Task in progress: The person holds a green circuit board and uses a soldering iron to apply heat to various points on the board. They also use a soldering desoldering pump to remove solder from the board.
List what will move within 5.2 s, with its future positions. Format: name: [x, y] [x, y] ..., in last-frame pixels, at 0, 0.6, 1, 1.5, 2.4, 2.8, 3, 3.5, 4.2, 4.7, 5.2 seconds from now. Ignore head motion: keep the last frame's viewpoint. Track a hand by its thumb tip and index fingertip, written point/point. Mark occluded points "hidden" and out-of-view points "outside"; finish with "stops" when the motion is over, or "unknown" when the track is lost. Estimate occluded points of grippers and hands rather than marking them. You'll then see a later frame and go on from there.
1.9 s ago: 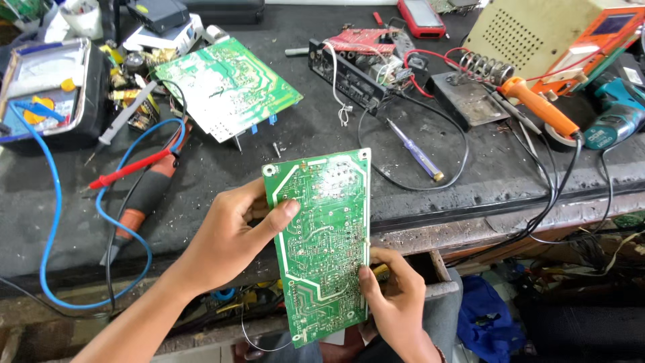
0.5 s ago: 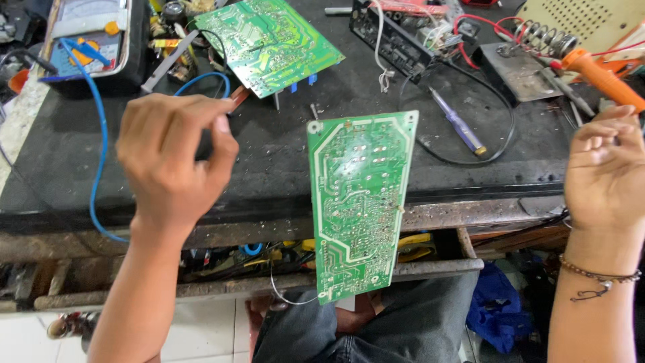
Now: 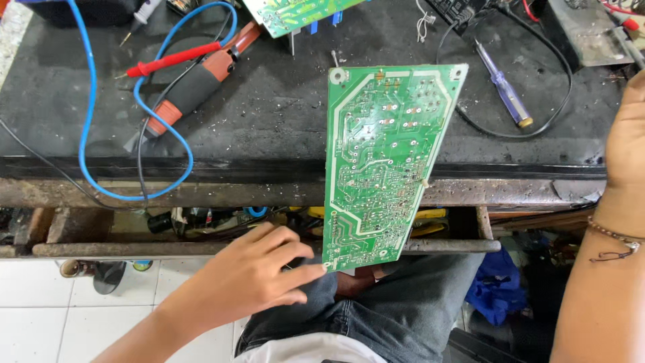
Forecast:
orange soldering iron: outside outside outside [349, 201] [361, 255] [389, 242] [405, 240] outside [549, 116] [530, 116] [521, 108]
thin solder wire: [279, 243] [272, 213] [278, 153] [235, 226] [213, 238] [215, 249] [221, 255] [223, 140] [250, 143] stops
left hand: [306, 279]/[316, 269] [245, 228]/[247, 227] [274, 164]/[258, 145] [153, 275]/[173, 242] [102, 226]/[118, 229] [263, 282]/[251, 275] [293, 245]/[304, 230] [344, 114]/[348, 108] [334, 117]/[332, 113] stops

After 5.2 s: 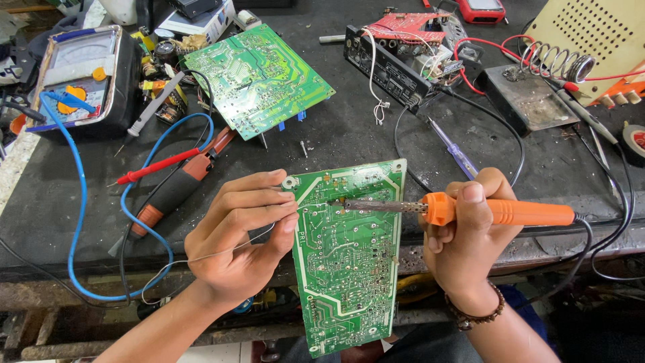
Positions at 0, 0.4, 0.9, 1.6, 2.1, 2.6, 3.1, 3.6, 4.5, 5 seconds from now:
right hand: [474, 184]/[470, 212] [473, 179]/[471, 209] [467, 176]/[466, 198] [463, 182]/[465, 196] [462, 185]/[470, 203] [462, 186]/[470, 203] [463, 186]/[470, 202] [462, 187]/[470, 202] [463, 190]/[470, 202] [459, 192]/[463, 200]

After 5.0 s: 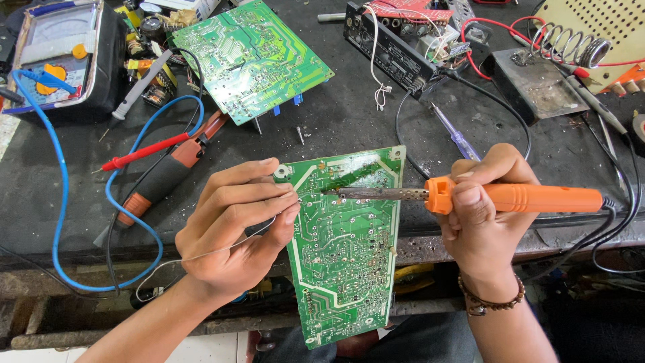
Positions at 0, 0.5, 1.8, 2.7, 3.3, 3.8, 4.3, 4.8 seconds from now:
orange soldering iron: [443, 196] [443, 192] [439, 195] [440, 187] [439, 187] stops
thin solder wire: [209, 253] [208, 254] [194, 328] [179, 355] stops
red and black desoldering pump: [164, 176] [164, 176] [164, 176] [164, 176] [174, 170] outside [15, 323] outside
left hand: [291, 206]/[290, 201] [294, 205]/[290, 202] [257, 299]/[278, 273] [39, 247]/[94, 223] [163, 184]/[167, 156] outside outside/[111, 287] outside/[47, 355]
right hand: [467, 183]/[470, 192] [468, 181]/[470, 190] [465, 182]/[466, 193] [461, 172]/[463, 186] [458, 168]/[463, 186] [457, 170]/[462, 185] [456, 170]/[463, 184] [454, 175]/[456, 187]

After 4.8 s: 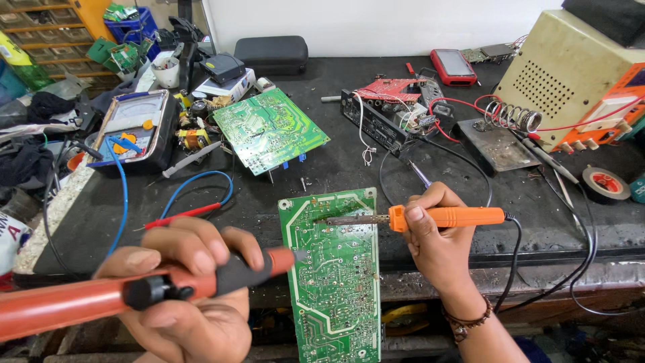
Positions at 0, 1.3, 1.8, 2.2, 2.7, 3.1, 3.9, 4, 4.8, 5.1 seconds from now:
red and black desoldering pump: [171, 286] [268, 307] [269, 308] [275, 302] [281, 297] [278, 297] [251, 219] [247, 219] [246, 234] [246, 234]
left hand: [155, 318]/[154, 273] [273, 347]/[266, 342] [275, 340]/[278, 337] [276, 337]/[280, 325] [276, 345]/[280, 331] [274, 342]/[279, 330] [279, 227]/[273, 204] [276, 229]/[270, 212] [277, 249]/[276, 236] [272, 246]/[277, 236]
right hand: [413, 206]/[419, 217] [422, 210]/[422, 219] [425, 213]/[424, 219] [421, 215]/[418, 216] [425, 216]/[420, 215] [423, 213]/[423, 216] [417, 211]/[425, 222] stops

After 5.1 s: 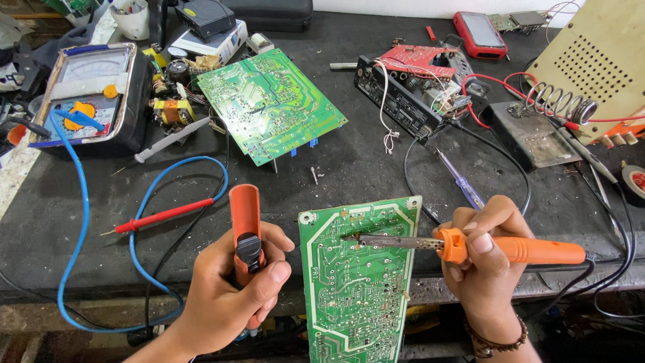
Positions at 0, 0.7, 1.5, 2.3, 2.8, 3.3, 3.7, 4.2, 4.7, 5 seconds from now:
long green circuit board: [358, 290] [358, 290] [358, 290] [358, 290] [358, 290] [358, 290] [358, 290] [358, 290] [358, 290] [344, 349]
orange soldering iron: [455, 245] [454, 245] [454, 243] [454, 245] [458, 246] [458, 245] [459, 237] [536, 201] [554, 199] [457, 303]
red and black desoldering pump: [249, 254] [250, 254] [249, 255] outside [300, 356] [318, 349] outside [400, 241] [335, 265] [269, 345]
left hand: [283, 268]/[287, 251] [282, 264]/[287, 254] [282, 264]/[288, 254] outside outside outside outside [427, 263]/[426, 224] outside/[374, 198] [312, 357]/[266, 316]
right hand: [475, 233]/[475, 241] [474, 233]/[474, 239] [476, 231]/[473, 238] [475, 233]/[472, 243] [477, 231]/[475, 242] [481, 233]/[473, 241] [489, 217]/[489, 236] [570, 191]/[555, 225] [599, 204]/[567, 210] [457, 340]/[458, 331]

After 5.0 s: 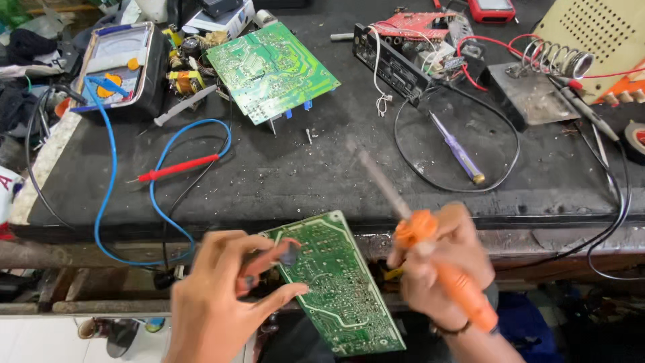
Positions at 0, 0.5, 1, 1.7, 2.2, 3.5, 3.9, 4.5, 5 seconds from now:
long green circuit board: [331, 284] [334, 286] [324, 295] [329, 229] [324, 223] [349, 179] [361, 176] [345, 161] [335, 164]
orange soldering iron: [419, 232] [380, 271] [396, 279] [438, 239] [416, 179] [334, 111] [351, 181] [338, 45] [311, 86]
red and black desoldering pump: [260, 266] [272, 261] [236, 266] [190, 236] [242, 191] [280, 264] [284, 258] [254, 241] [127, 154]
left hand: [298, 281]/[258, 242] [299, 267]/[285, 265] [282, 273]/[275, 272] [257, 242]/[234, 244] [280, 196]/[262, 199] [289, 229]/[291, 250] [299, 233]/[303, 241] [260, 209]/[279, 217] [137, 156]/[132, 118]
right hand: [415, 262]/[419, 257] [359, 283]/[378, 304] [383, 298]/[381, 301] [427, 280]/[418, 251] [437, 222]/[449, 183] [355, 97]/[355, 113] [367, 153]/[362, 172] [348, 2]/[356, 41] [301, 50]/[322, 84]

